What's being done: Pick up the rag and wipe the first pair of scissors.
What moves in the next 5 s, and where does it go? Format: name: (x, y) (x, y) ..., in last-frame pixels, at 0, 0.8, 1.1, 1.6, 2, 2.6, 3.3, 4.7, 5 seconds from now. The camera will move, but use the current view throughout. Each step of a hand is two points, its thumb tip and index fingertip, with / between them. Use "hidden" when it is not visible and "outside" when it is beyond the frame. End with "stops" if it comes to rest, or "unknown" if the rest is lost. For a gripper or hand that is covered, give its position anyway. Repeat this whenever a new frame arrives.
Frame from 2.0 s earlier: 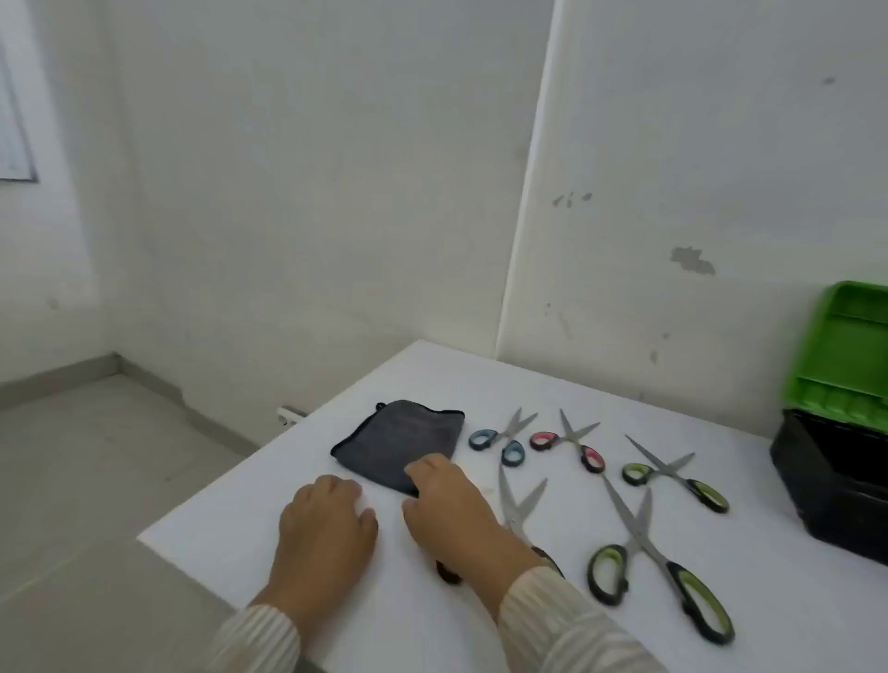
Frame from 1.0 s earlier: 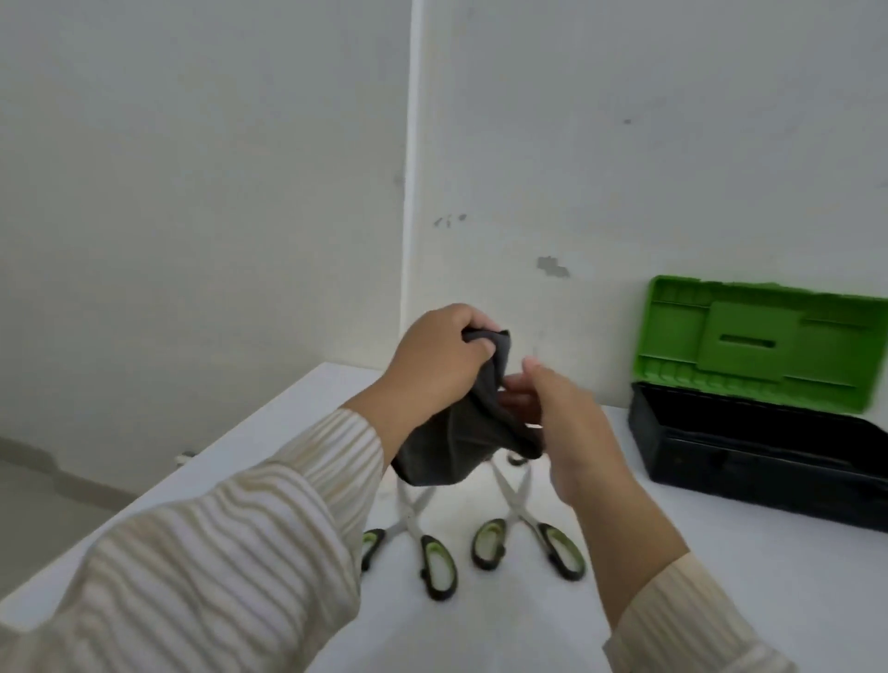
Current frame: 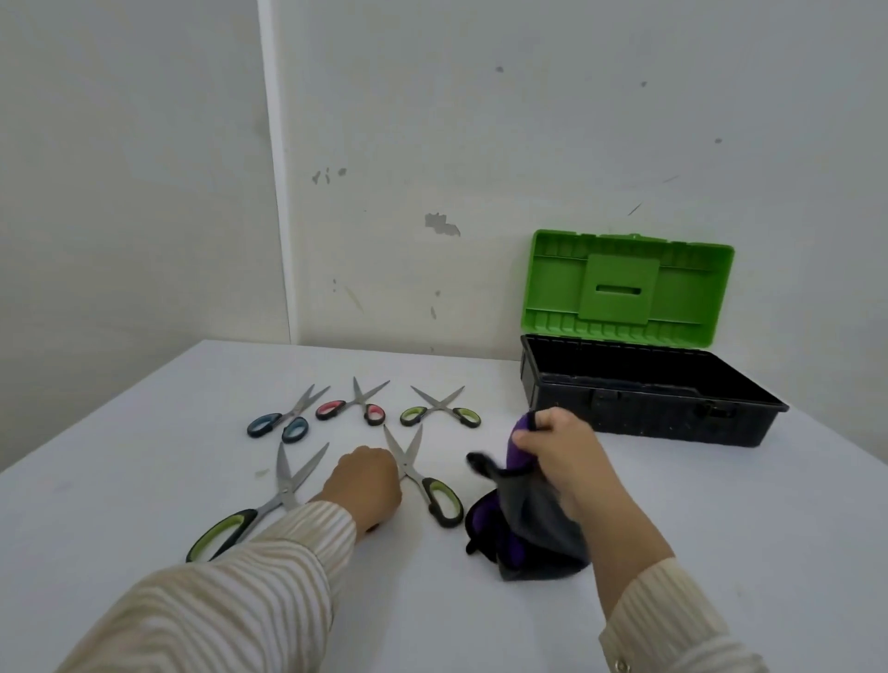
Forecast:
gray and purple rag: (527, 516) (498, 515) (511, 497) (465, 495) (469, 499) (499, 475) (469, 501) (506, 473) (486, 503)
large green and black scissors: (408, 473) (405, 435) (403, 446) (430, 456) (436, 459) (435, 461) (435, 459) (430, 435) (444, 439)
left hand: (384, 480)/(381, 490) (400, 434)/(400, 442) (402, 447)/(403, 461) (433, 453)/(428, 468) (433, 457)/(431, 474) (433, 461)/(430, 478) (436, 461)/(434, 476) (424, 437)/(435, 447) (441, 449)/(444, 470)
right hand: (512, 435)/(518, 427) (459, 445)/(471, 472) (517, 419)/(502, 381) (434, 429)/(425, 421) (447, 428)/(437, 422) (500, 394)/(493, 383) (445, 437)/(434, 432) (522, 398)/(514, 373) (454, 424)/(442, 416)

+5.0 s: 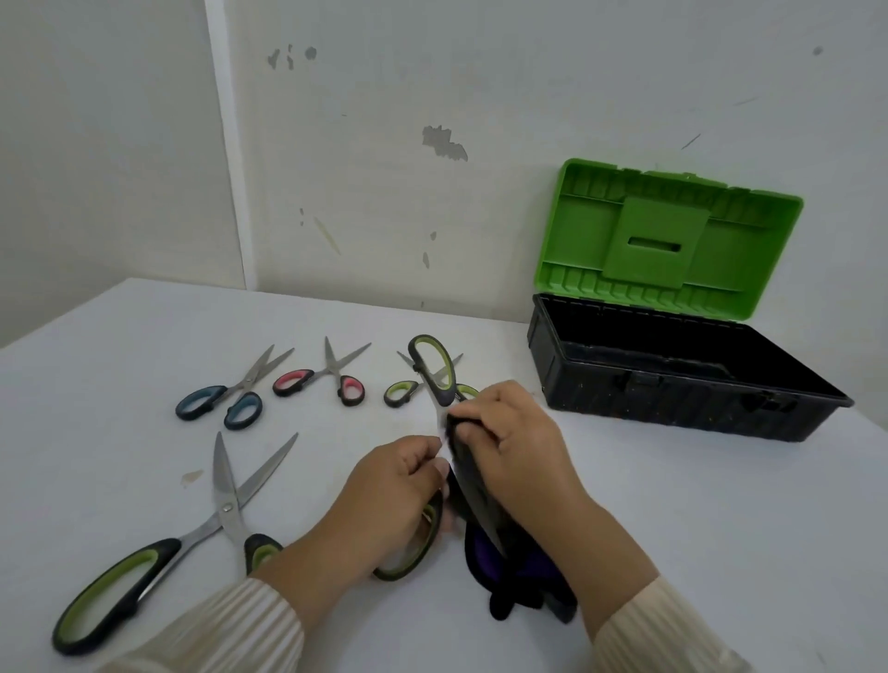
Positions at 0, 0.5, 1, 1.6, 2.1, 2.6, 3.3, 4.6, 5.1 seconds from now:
gray and purple rag: (505, 538) (502, 546) (507, 545) (530, 510) (518, 528) (533, 508) (496, 545) (517, 543) (508, 549)
large green and black scissors: (445, 440) (448, 446) (443, 438) (433, 397) (406, 400) (421, 460) (434, 466) (420, 438) (408, 414)
left hand: (442, 455)/(445, 485) (437, 457)/(452, 489) (435, 456)/(442, 488) (411, 427)/(419, 413) (403, 410)/(381, 414) (430, 458)/(422, 487) (443, 458)/(425, 494) (419, 428)/(416, 461) (420, 417)/(431, 429)
right hand: (463, 423)/(445, 410) (474, 424)/(454, 419) (466, 424)/(450, 415) (535, 389)/(523, 391) (493, 416)/(475, 441) (526, 401)/(525, 386) (450, 430)/(432, 422) (455, 452)/(455, 466) (449, 429)/(450, 460)

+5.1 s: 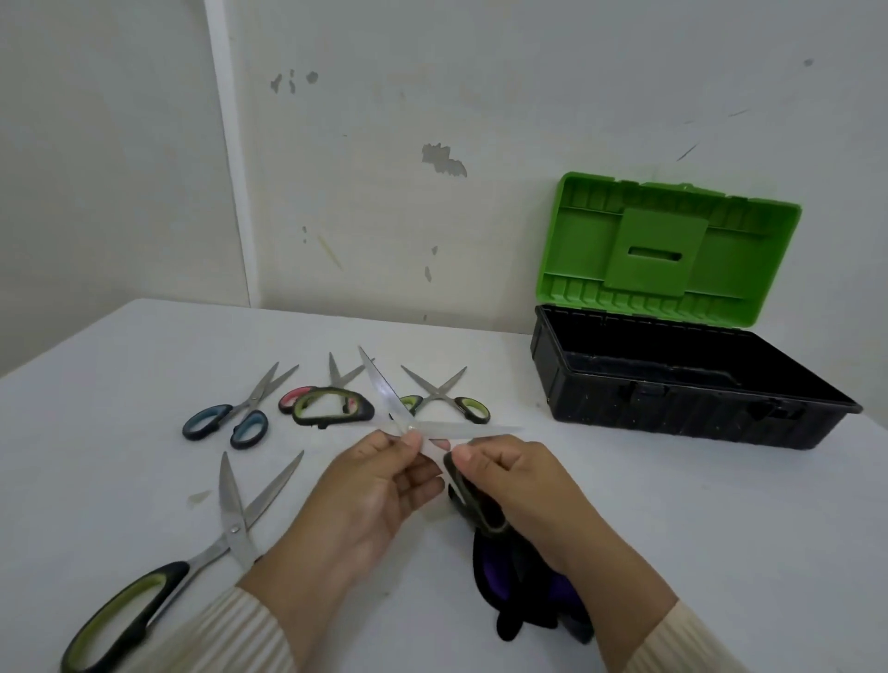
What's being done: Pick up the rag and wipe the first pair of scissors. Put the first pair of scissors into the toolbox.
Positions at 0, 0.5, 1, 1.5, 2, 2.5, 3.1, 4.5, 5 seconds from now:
gray and purple rag: (516, 566) (511, 551) (516, 549) (528, 526) (515, 550) (528, 528) (507, 556) (510, 539) (510, 539)
large green and black scissors: (413, 430) (441, 474) (453, 475) (445, 469) (452, 476) (403, 436) (413, 412) (635, 378) (605, 360)
left hand: (425, 433)/(436, 445) (457, 492)/(466, 484) (445, 485)/(466, 499) (438, 481)/(455, 490) (442, 481)/(469, 485) (408, 447)/(420, 457) (336, 381)/(348, 389) (556, 426)/(559, 402) (564, 448)/(558, 412)
right hand: (454, 445)/(456, 476) (475, 457)/(460, 414) (482, 431)/(466, 427) (528, 406)/(521, 395) (482, 424)/(472, 421) (546, 427)/(530, 414) (452, 448)/(454, 479) (648, 390)/(637, 387) (625, 354)/(625, 360)

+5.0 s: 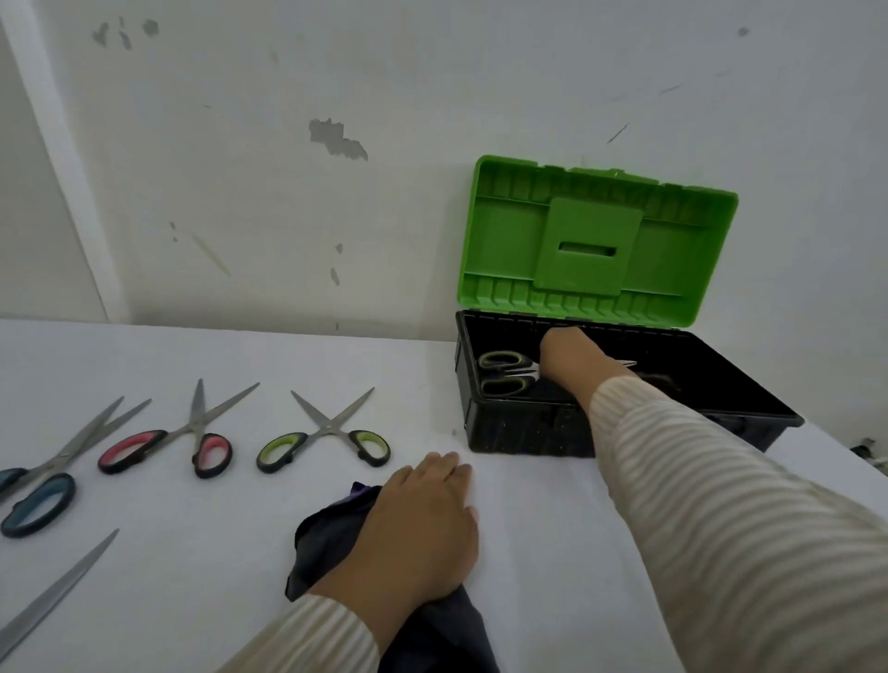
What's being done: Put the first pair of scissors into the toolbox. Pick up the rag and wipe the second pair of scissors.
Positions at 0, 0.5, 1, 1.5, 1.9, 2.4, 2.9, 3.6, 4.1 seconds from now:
gray and purple rag: (402, 604) (402, 604) (384, 604) (381, 611) (365, 626) (428, 572) (397, 656) (404, 652) (412, 660)
large green and black scissors: (534, 372) (509, 379) stops
large green and black scissors: (21, 631) (21, 631) (21, 631) outside (221, 496) (255, 545) (298, 563) (313, 573) (311, 578)
left hand: (473, 494)/(471, 445) (463, 481)/(469, 437) (111, 543)/(143, 492) outside (189, 534)/(203, 521) (225, 560)/(223, 599) (281, 571)/(247, 632) (291, 584)/(270, 635) (296, 587)/(254, 658)
right hand: (555, 365)/(554, 373) (526, 338)/(506, 339) (293, 631)/(325, 552) (311, 557)/(262, 547) (246, 588)/(237, 613) (428, 475)/(408, 445) (303, 527)/(294, 521) (311, 520)/(306, 502) (320, 521)/(316, 518)

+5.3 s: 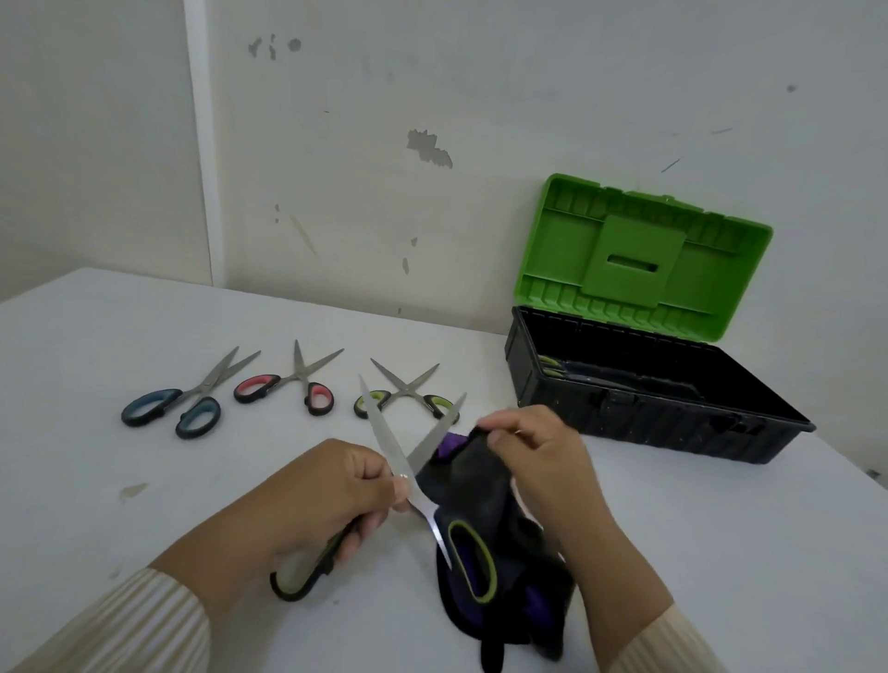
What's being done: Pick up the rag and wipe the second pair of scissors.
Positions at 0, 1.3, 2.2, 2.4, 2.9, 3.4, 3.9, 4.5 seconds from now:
gray and purple rag: (499, 544) (505, 521) (502, 537) (494, 549) (499, 536) (488, 552) (498, 536) (478, 569)
large green and black scissors: (408, 486) (414, 465) (430, 482) (428, 477) (426, 482) (393, 423) (396, 460) (421, 480)
left hand: (413, 478)/(404, 517) (405, 485)/(419, 476) (417, 504)/(433, 493) (413, 501)/(434, 491) (413, 498)/(428, 491) (380, 438)/(398, 423) (398, 466)/(389, 489) (422, 483)/(400, 512)
right hand: (488, 431)/(473, 428) (521, 414)/(521, 387) (521, 405)/(507, 400) (473, 431)/(460, 438) (515, 415)/(500, 410) (453, 448)/(469, 489) (496, 424)/(493, 431) (436, 450)/(417, 451)

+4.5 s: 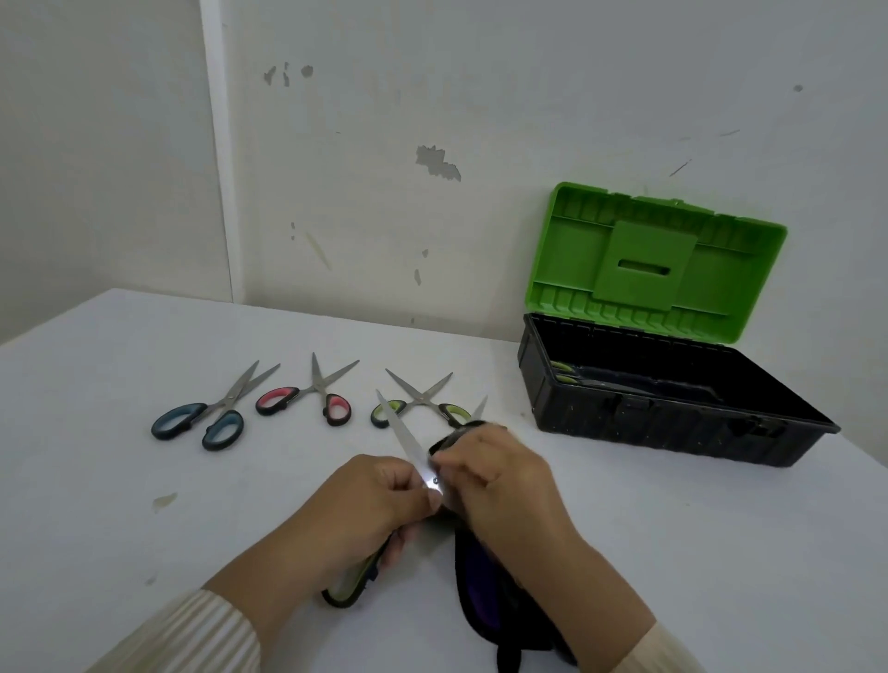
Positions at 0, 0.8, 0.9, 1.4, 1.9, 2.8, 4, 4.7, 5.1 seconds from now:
gray and purple rag: (497, 576) (524, 544) (505, 585) (522, 543) (521, 569) (513, 565) (500, 575) (497, 590) (499, 578)
large green and black scissors: (438, 488) (445, 497) (441, 493) (447, 498) (443, 428) (445, 476) (444, 471) (444, 479) (428, 455)
left hand: (439, 492)/(419, 520) (444, 498)/(423, 527) (443, 499)/(425, 526) (446, 504)/(425, 529) (378, 410)/(402, 436) (444, 488)/(447, 507) (436, 487)/(440, 497) (437, 492)/(443, 505) (420, 468)/(428, 479)
right hand: (453, 458)/(434, 459) (528, 420)/(516, 409) (467, 470)/(451, 472) (542, 411)/(527, 399) (478, 447)/(476, 477) (470, 460)/(452, 443) (461, 455)/(444, 446) (461, 469)/(442, 465) (466, 452)/(451, 448)

